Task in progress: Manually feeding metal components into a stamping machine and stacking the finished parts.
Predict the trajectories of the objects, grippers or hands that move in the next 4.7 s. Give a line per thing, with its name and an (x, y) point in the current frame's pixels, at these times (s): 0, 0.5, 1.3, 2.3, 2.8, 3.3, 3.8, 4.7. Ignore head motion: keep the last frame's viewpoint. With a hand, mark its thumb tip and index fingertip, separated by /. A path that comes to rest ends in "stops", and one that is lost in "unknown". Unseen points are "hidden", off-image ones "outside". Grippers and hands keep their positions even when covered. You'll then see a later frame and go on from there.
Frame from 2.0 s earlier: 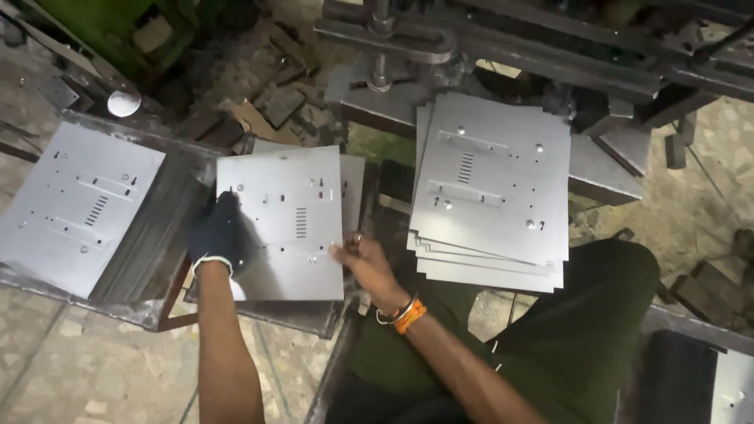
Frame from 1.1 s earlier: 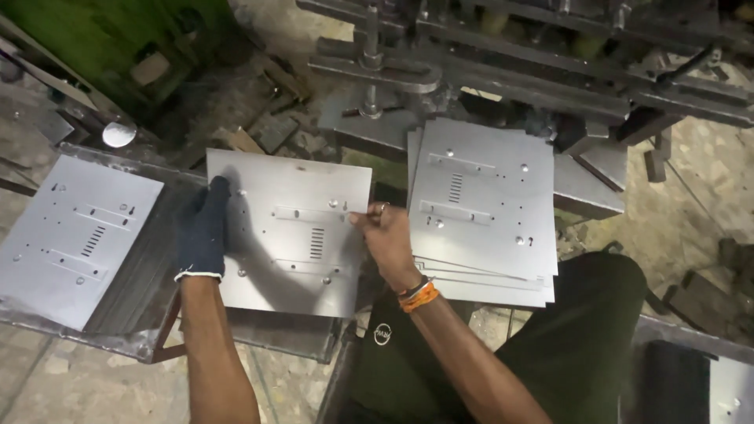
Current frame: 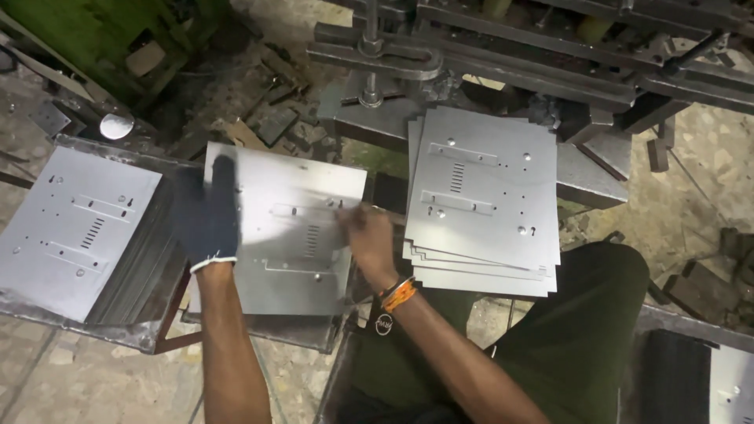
perforated silver metal plate: (280, 232) (311, 225) (527, 126) (527, 129) (517, 209) (537, 133) (534, 124) (503, 183)
perforated silver metal plate: (344, 223) (344, 223) (344, 223) (344, 223) (344, 223) (344, 223) (344, 223) (312, 231)
left hand: (225, 160)/(196, 164) (201, 174)/(218, 179) (467, 111)/(469, 114) (457, 109)/(463, 106) (462, 209)/(466, 184) (469, 142)/(474, 131) (454, 125)/(457, 116) (320, 177)/(313, 165)
right hand: (353, 217)/(348, 219) (386, 230)/(391, 186) (591, 133)/(579, 131) (574, 119)/(595, 121) (472, 199)/(483, 143) (599, 157)/(601, 149) (594, 136)/(591, 128) (503, 183)/(510, 158)

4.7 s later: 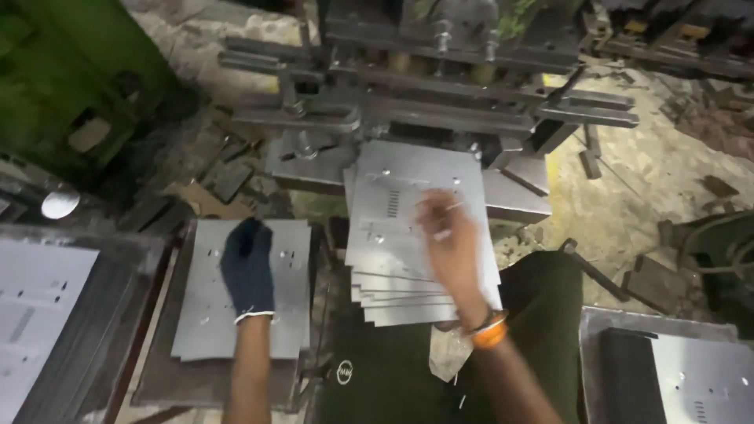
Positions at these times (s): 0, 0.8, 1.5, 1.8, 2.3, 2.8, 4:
perforated silver metal plate: (247, 287) (237, 279) (428, 189) (448, 157) (441, 158) (432, 198) (444, 156)
left hand: (265, 233)/(257, 222) (231, 301)/(191, 297) (376, 197)/(377, 189) (386, 151)/(390, 150) (378, 145)/(382, 144) (376, 178)/(388, 174) (387, 152)/(392, 145)
right hand: (423, 219)/(423, 197) (261, 326)/(271, 305) (486, 197)/(476, 187) (505, 175)/(500, 167) (491, 169)/(488, 168) (473, 199)/(490, 184) (502, 159)/(498, 163)

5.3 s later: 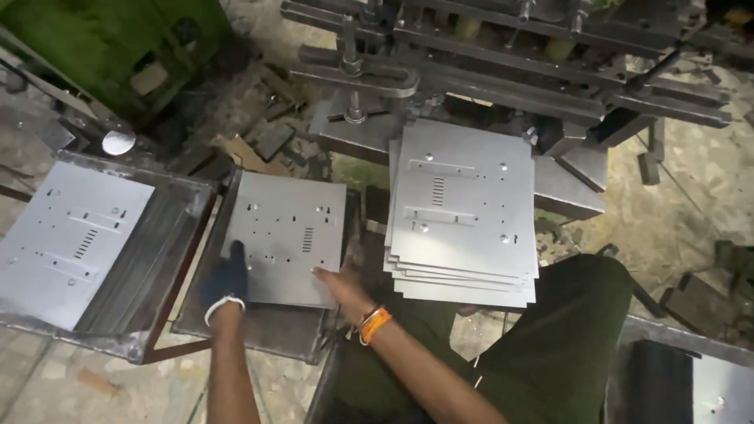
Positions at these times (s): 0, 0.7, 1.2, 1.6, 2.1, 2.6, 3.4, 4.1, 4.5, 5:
perforated silver metal plate: (284, 239) (297, 238) (512, 148) (501, 135) (503, 134) (487, 177) (508, 137) (502, 130) (495, 137) (491, 203)
left hand: (237, 243)/(215, 255) (246, 243)/(238, 246) (452, 145)/(454, 134) (439, 114)/(441, 108) (437, 109)/(440, 105) (440, 161)/(442, 134) (445, 121)/(448, 122) (434, 111)/(436, 101) (426, 119)/(430, 114) (254, 223)/(229, 227)
right hand: (315, 271)/(317, 270) (337, 283)/(338, 264) (569, 170)/(563, 162) (557, 143)/(550, 145) (554, 142)/(558, 160) (526, 166)/(536, 134) (565, 144)/(559, 162) (553, 137)/(550, 156) (544, 147)/(550, 140) (319, 264)/(327, 239)

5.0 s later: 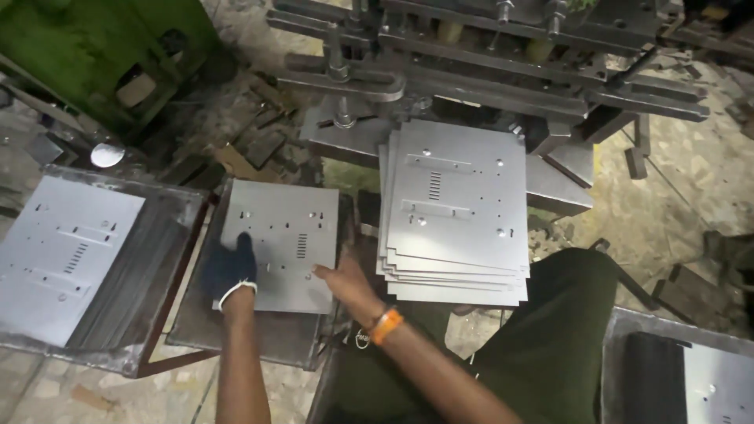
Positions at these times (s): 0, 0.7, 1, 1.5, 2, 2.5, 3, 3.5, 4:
perforated silver metal plate: (279, 245) (312, 230) (478, 181) (485, 139) (482, 140) (487, 142) (488, 200) (476, 143) (471, 146)
left hand: (245, 233)/(220, 238) (255, 243)/(242, 227) (410, 192)/(408, 156) (422, 129)/(425, 127) (420, 123)/(422, 122) (410, 122)/(443, 122) (443, 206)/(455, 180) (420, 119)/(422, 120) (413, 125)/(415, 121)
right hand: (311, 271)/(319, 245) (358, 267)/(366, 244) (530, 203)/(522, 206) (540, 143)/(543, 150) (536, 143)/(534, 166) (521, 146)/(546, 143) (484, 180)/(501, 161) (545, 142)/(542, 149) (528, 151)/(535, 162)

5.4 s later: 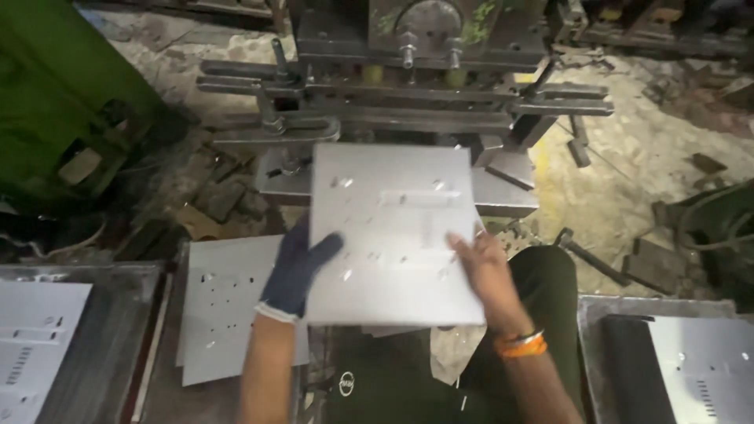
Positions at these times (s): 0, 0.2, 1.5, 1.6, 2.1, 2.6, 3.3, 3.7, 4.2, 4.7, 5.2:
perforated silver metal plate: (395, 233) (418, 171) (404, 250) (423, 224) (418, 159) (406, 158) (408, 216) stops
perforated silver metal plate: (239, 307) (239, 307) (239, 307) (239, 307) (239, 307) (239, 307) (240, 297) (228, 282) (406, 192) (413, 157) (416, 177)
left hand: (341, 241)/(338, 210) (367, 166)/(369, 159) (360, 215)/(383, 193) (372, 236)/(390, 207) (366, 152)/(366, 147) (353, 151)/(358, 147) (202, 311)/(184, 331) (189, 306)/(188, 309) (362, 207)/(371, 197) (362, 155)/(365, 155) (349, 165)/(358, 158)
right hand: (447, 240)/(447, 234) (474, 170)/(472, 176) (391, 217)/(392, 157) (401, 216)/(416, 158) (473, 148)/(471, 161) (458, 150)/(466, 164) (272, 330)/(271, 320) (262, 309)/(268, 289) (464, 204)/(462, 194) (464, 162)/(471, 166) (451, 176)/(468, 171)

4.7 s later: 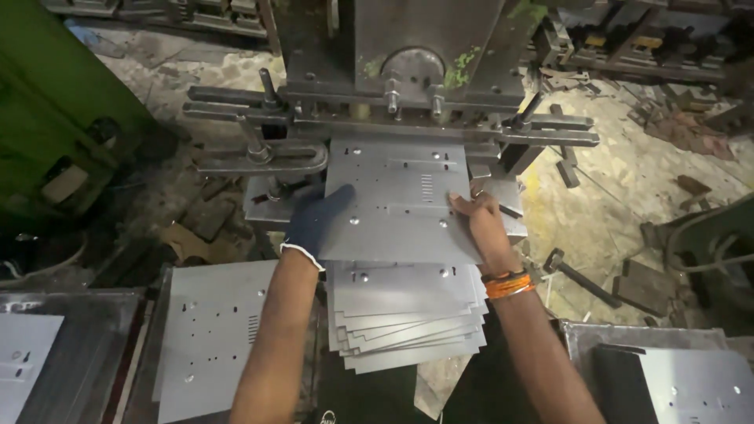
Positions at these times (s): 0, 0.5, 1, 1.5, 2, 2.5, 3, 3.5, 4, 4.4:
perforated silver metal plate: (399, 198) (402, 219) (401, 259) (406, 202) (402, 210) (388, 263) stops
perforated silver metal plate: (223, 336) (223, 336) (223, 336) (223, 336) (223, 336) (228, 332) (225, 331) (210, 324) (296, 303) (398, 193)
left hand: (349, 191)/(353, 189) (336, 201)/(345, 192) (364, 259)/(377, 239) (358, 177)/(367, 174) (350, 189)/(355, 186) (173, 331)/(134, 341) (178, 344)/(173, 365) (173, 345)/(172, 371) (243, 328)/(245, 299) (355, 197)/(357, 191)
right hand: (453, 197)/(460, 200) (439, 212)/(457, 205) (414, 237)/(437, 189) (468, 199)/(468, 199) (467, 211)/(463, 214) (255, 365)/(273, 325) (244, 359)/(284, 320) (224, 377)/(238, 348) (375, 352)/(382, 309) (455, 197)/(451, 195)

